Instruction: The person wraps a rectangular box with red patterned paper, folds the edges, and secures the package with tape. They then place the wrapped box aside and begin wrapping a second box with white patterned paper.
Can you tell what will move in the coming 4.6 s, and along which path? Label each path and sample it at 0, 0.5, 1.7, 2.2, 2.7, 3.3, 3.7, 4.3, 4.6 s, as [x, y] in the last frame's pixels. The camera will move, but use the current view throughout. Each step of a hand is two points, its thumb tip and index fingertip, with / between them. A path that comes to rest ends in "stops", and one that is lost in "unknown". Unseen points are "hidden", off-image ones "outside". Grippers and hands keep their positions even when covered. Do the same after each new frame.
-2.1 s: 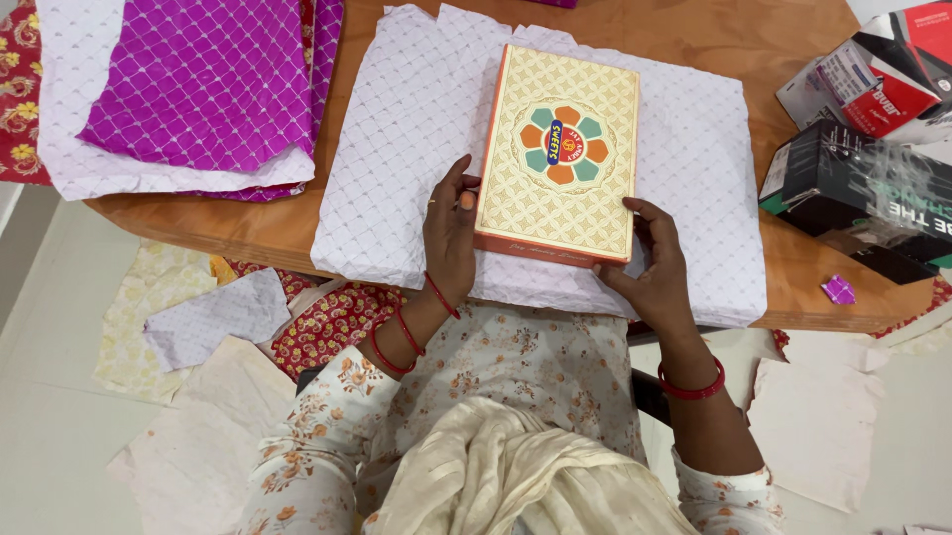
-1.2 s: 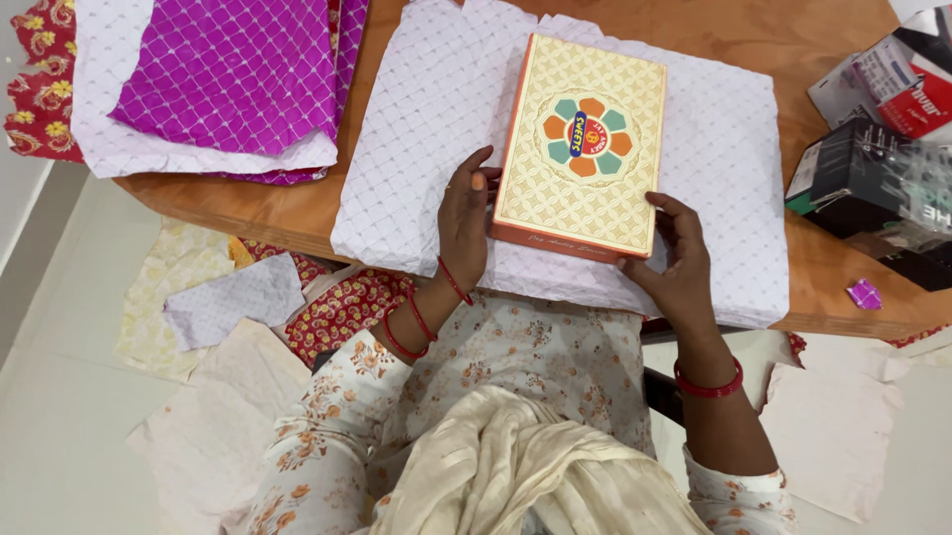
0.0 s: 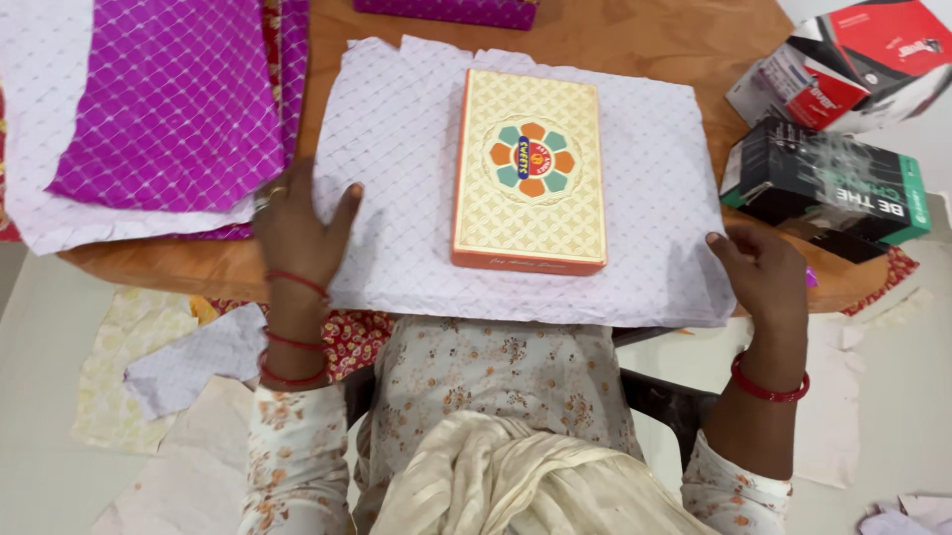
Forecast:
purple wrapping sheet with white underside: [515, 190] [511, 182] [510, 187] [454, 170] [458, 171] [452, 175] stops
left hand: [363, 190]/[318, 160] [348, 201]/[300, 188] [316, 208]/[263, 137] [315, 199]/[262, 127] [326, 202]/[277, 133] [324, 198]/[274, 132] [320, 198]/[268, 129] stops
right hand: [710, 241]/[724, 232] [684, 234]/[727, 242] [690, 201]/[741, 110] [503, 180]/[512, 90] [530, 212]/[557, 146] [501, 254]/[519, 165] [500, 270]/[514, 167] stops

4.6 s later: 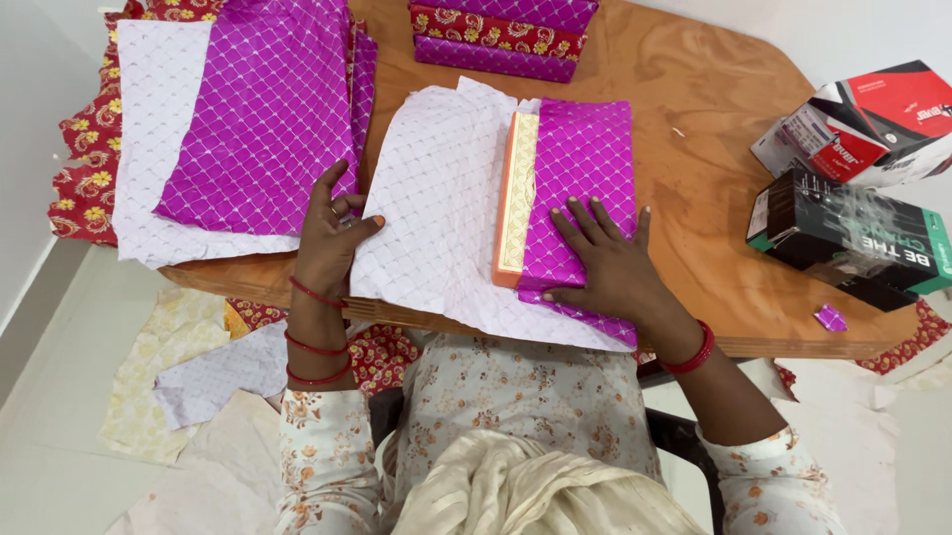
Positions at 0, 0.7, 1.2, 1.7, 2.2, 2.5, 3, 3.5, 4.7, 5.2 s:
purple wrapping sheet with white underside: [500, 214] [531, 219] [561, 210] [565, 220] [563, 214] [569, 211] [566, 205] stops
left hand: [383, 224]/[343, 163] [428, 205]/[383, 142] [588, 225]/[585, 140] [572, 207]/[557, 149] [516, 214]/[504, 177] [522, 219]/[508, 177] [527, 221]/[508, 173] [530, 223]/[505, 170] [539, 283]/[538, 201] [549, 290]/[548, 213]
right hand: [545, 303]/[557, 212] [544, 302]/[551, 218] [556, 301]/[566, 251] [555, 304]/[553, 238] [577, 267]/[582, 221] [606, 293]/[626, 219] [603, 291]/[614, 224] [601, 287]/[616, 222] [630, 282]/[619, 219] [592, 292]/[617, 220]

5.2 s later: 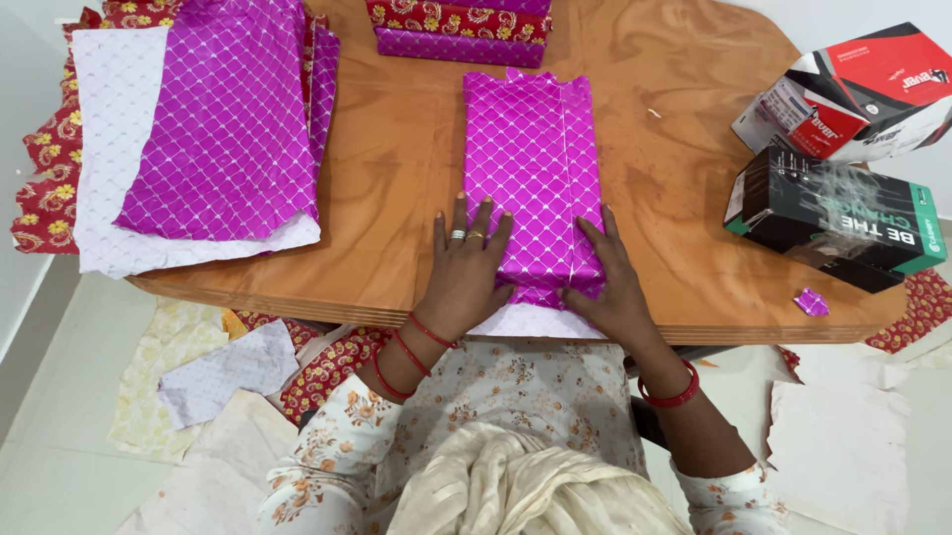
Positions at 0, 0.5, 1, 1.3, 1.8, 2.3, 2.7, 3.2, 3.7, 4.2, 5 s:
left hand: [515, 293]/[509, 214] [529, 292]/[546, 231] [543, 304]/[564, 231] [558, 294]/[569, 227] [564, 284]/[552, 212] [500, 278]/[450, 211] [474, 302]/[444, 270] [469, 310]/[460, 292] [476, 318]/[476, 293] [505, 323]/[506, 302] [487, 290]/[481, 259]
right hand: [559, 293]/[581, 218] [557, 293]/[578, 223] [550, 291]/[583, 216] [565, 279]/[575, 219] [565, 279]/[569, 233] [559, 292]/[559, 245] stops

